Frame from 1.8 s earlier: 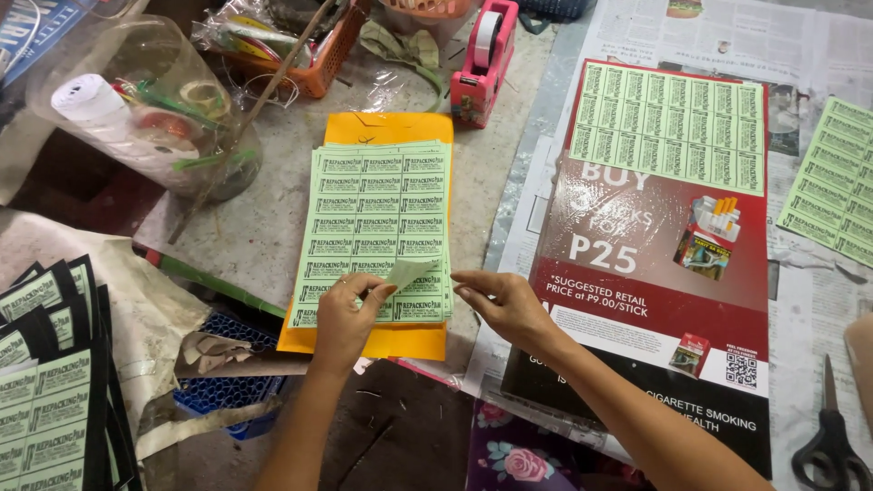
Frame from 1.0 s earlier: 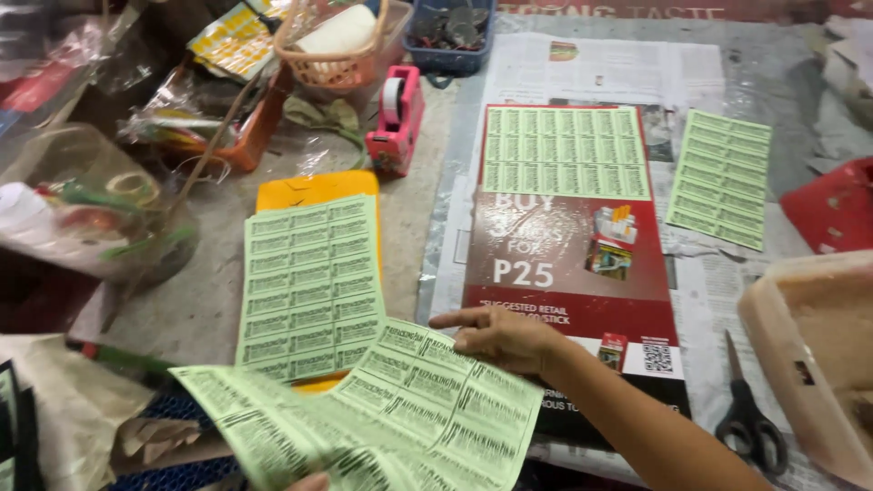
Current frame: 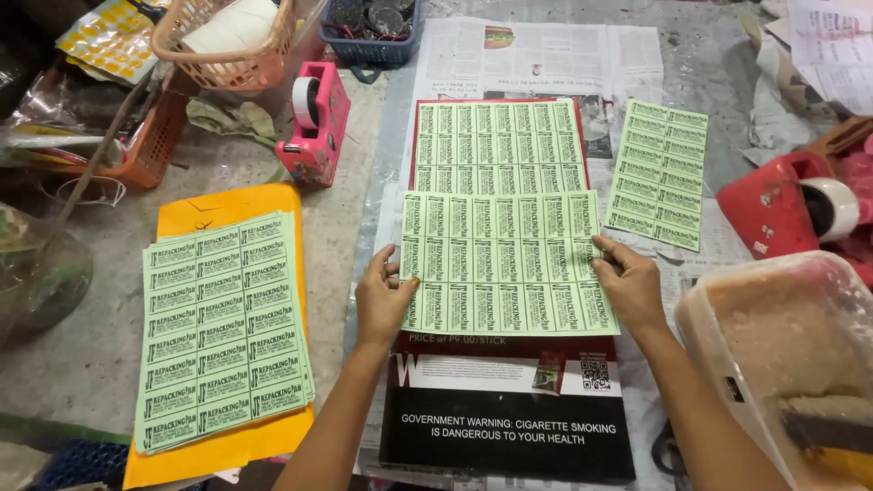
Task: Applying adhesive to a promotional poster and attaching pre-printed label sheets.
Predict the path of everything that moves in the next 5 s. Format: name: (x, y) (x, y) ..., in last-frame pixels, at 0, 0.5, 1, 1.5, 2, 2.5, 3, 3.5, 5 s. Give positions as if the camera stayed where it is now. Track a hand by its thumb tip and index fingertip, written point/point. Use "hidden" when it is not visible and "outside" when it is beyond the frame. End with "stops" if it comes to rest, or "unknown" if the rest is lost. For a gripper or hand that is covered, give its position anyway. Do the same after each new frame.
left hand: (416, 284)/(391, 248) (422, 280)/(397, 245) (423, 277)/(392, 238) (480, 227)/(454, 197) (457, 216)/(429, 187) (471, 256)/(445, 222) (469, 256)/(446, 223) (471, 256)/(446, 223) (426, 324)/(425, 272)
right hand: (591, 268)/(589, 238) (592, 262)/(593, 236) (592, 261)/(602, 239) (508, 255)/(521, 226) (510, 257)/(521, 226) (509, 257)/(520, 226) (511, 256)/(521, 224) (511, 257)/(522, 224) (558, 333)/(539, 284)

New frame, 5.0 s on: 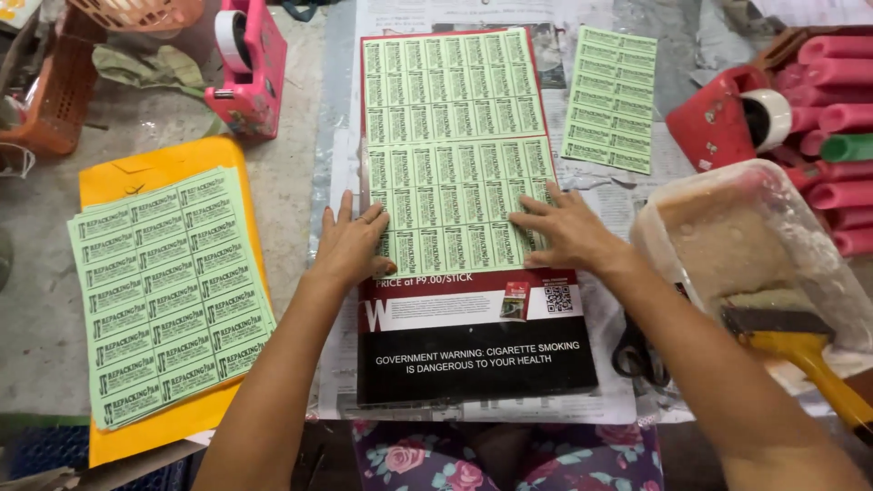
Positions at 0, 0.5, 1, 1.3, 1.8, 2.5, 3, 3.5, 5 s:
narrow green label sheet: (610, 98) (610, 98) (610, 98) (610, 98) (610, 98) (610, 98) (610, 98) (610, 98) (617, 80)
left hand: (392, 269)/(386, 217) (393, 269)/(386, 217) (448, 211)/(418, 179) (447, 211)/(419, 178) (445, 212)/(417, 177) (445, 214)/(418, 179) (443, 214)/(418, 179) (445, 223)/(410, 179) (536, 230)/(531, 196)
right hand: (522, 264)/(500, 218) (547, 248)/(529, 210) (458, 226)/(471, 181) (457, 225)/(471, 182) (456, 223)/(468, 180) (457, 225)/(469, 181) (456, 224)/(469, 181) (551, 162)/(555, 151) (637, 102)/(654, 60)

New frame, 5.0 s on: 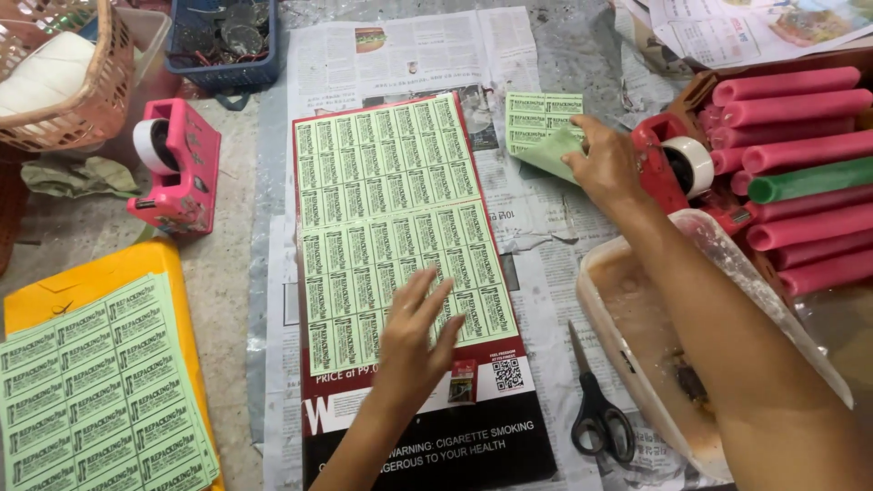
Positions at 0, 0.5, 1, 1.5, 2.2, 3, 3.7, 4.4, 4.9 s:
narrow green label sheet: (546, 136) (553, 148) (581, 146) (649, 98) (530, 175) (554, 176) (561, 185) (579, 77) (297, 325)
narrow green label sheet: hidden hidden hidden hidden hidden (558, 223) (539, 222) (554, 178) (554, 178)
left hand: (463, 317)/(453, 282) (527, 173)/(510, 192) (540, 175)/(510, 195) (542, 206)/(525, 179) (507, 181)/(502, 170) (530, 201)/(522, 210) (522, 221)/(528, 233) (525, 212)/(520, 214) (279, 330)/(291, 323)
right hand: (565, 159)/(573, 118) (563, 164)/(561, 160) (612, 114)/(598, 108) (722, 37)/outside (539, 162)/(545, 124) (586, 193)/(565, 176) (587, 198)/(588, 189) (612, 82)/(604, 75) (442, 282)/(449, 248)

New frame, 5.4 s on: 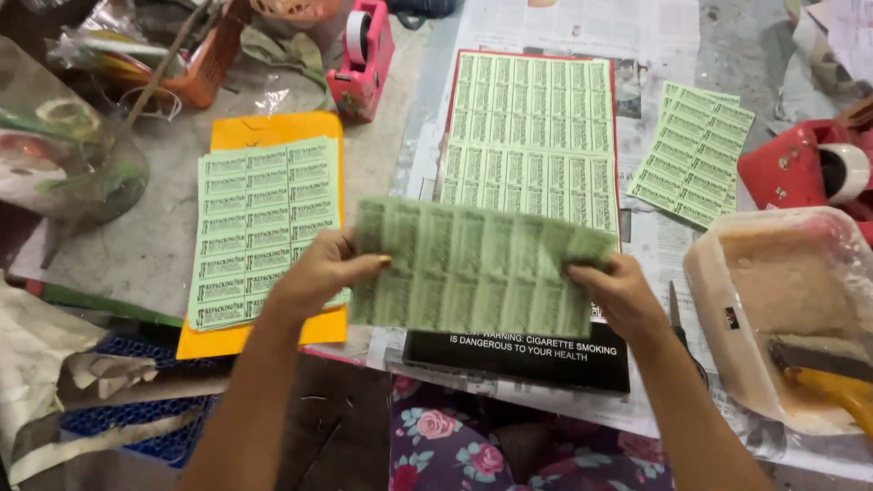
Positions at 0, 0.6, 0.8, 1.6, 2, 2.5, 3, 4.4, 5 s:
narrow green label sheet: (477, 269) (524, 335) (525, 322) (525, 314) stops
left hand: (381, 266)/(387, 262) (429, 311)/(428, 318) (433, 300)/(431, 303) (440, 295)/(427, 286) (474, 318)/(460, 283) (476, 318)/(459, 284) (475, 307)/(458, 274) (429, 348)/(449, 300) (393, 371)/(402, 349)
right hand: (560, 272)/(561, 262) (615, 341)/(618, 319) (615, 325)/(626, 306) (614, 308)/(633, 283) (554, 328)/(568, 293) (552, 331)/(567, 293) (551, 328)/(567, 292) (557, 357)/(553, 322) (434, 371)/(428, 333)

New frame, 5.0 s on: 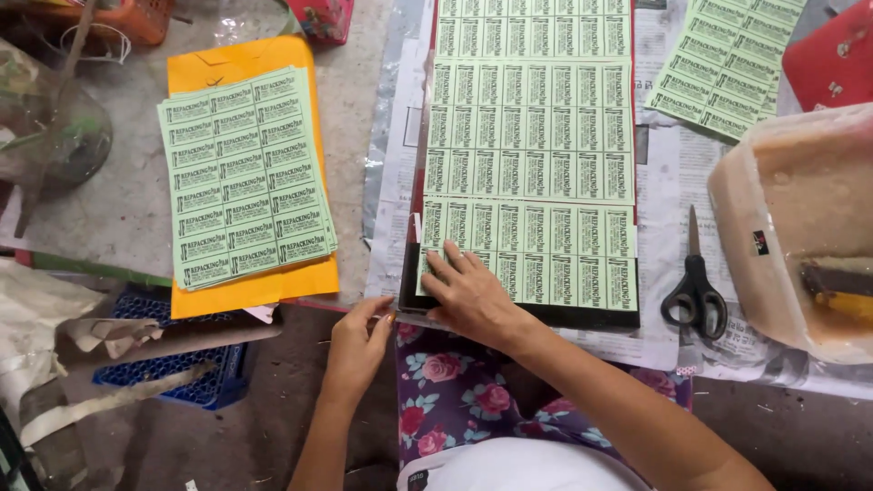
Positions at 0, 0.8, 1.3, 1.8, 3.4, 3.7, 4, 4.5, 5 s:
yellow-handled paste brush: (840, 289) (840, 289) (840, 289) (840, 289) (840, 289) outside outside outside outside
left hand: (388, 317)/(395, 296) (418, 244)/(439, 247) (450, 156)/(444, 160) (440, 129)/(440, 95) (201, 272)/(117, 240) (457, 251)/(453, 215) (462, 257)/(456, 220) (448, 244)/(441, 213) (452, 245)/(435, 210)
right hand: (430, 315)/(421, 278) (452, 270)/(452, 233) (515, 357)/(497, 336) (574, 328)/(574, 339) (867, 438)/outside outside outside outside outside

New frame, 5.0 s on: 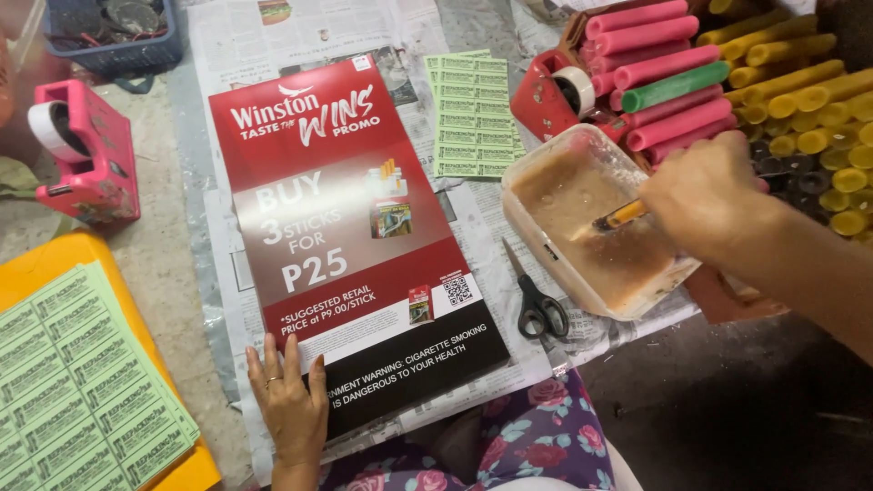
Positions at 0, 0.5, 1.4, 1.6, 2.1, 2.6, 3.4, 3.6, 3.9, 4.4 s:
yellow-handled paste brush: (625, 215) (580, 182) (644, 165) (639, 159) (450, 142) (350, 221) (269, 159) (265, 143) (249, 120) (250, 146)
left hand: (321, 361)/(291, 336) (320, 362)/(289, 337) (314, 362)/(286, 338) (311, 362)/(285, 337) (328, 358)/(307, 319) (308, 355)/(290, 323) (293, 360)/(294, 328) (325, 350)/(316, 334) (313, 345)/(308, 338) (308, 342)/(303, 334)
right hand: (669, 227)/(691, 199) (628, 178)/(617, 190) (678, 183)/(669, 162) (684, 183)/(675, 154) (501, 160)/(485, 129) (383, 209)/(393, 220) (293, 160)/(300, 156) (275, 152)/(287, 158) (259, 130)/(275, 144) (248, 160)/(273, 169)

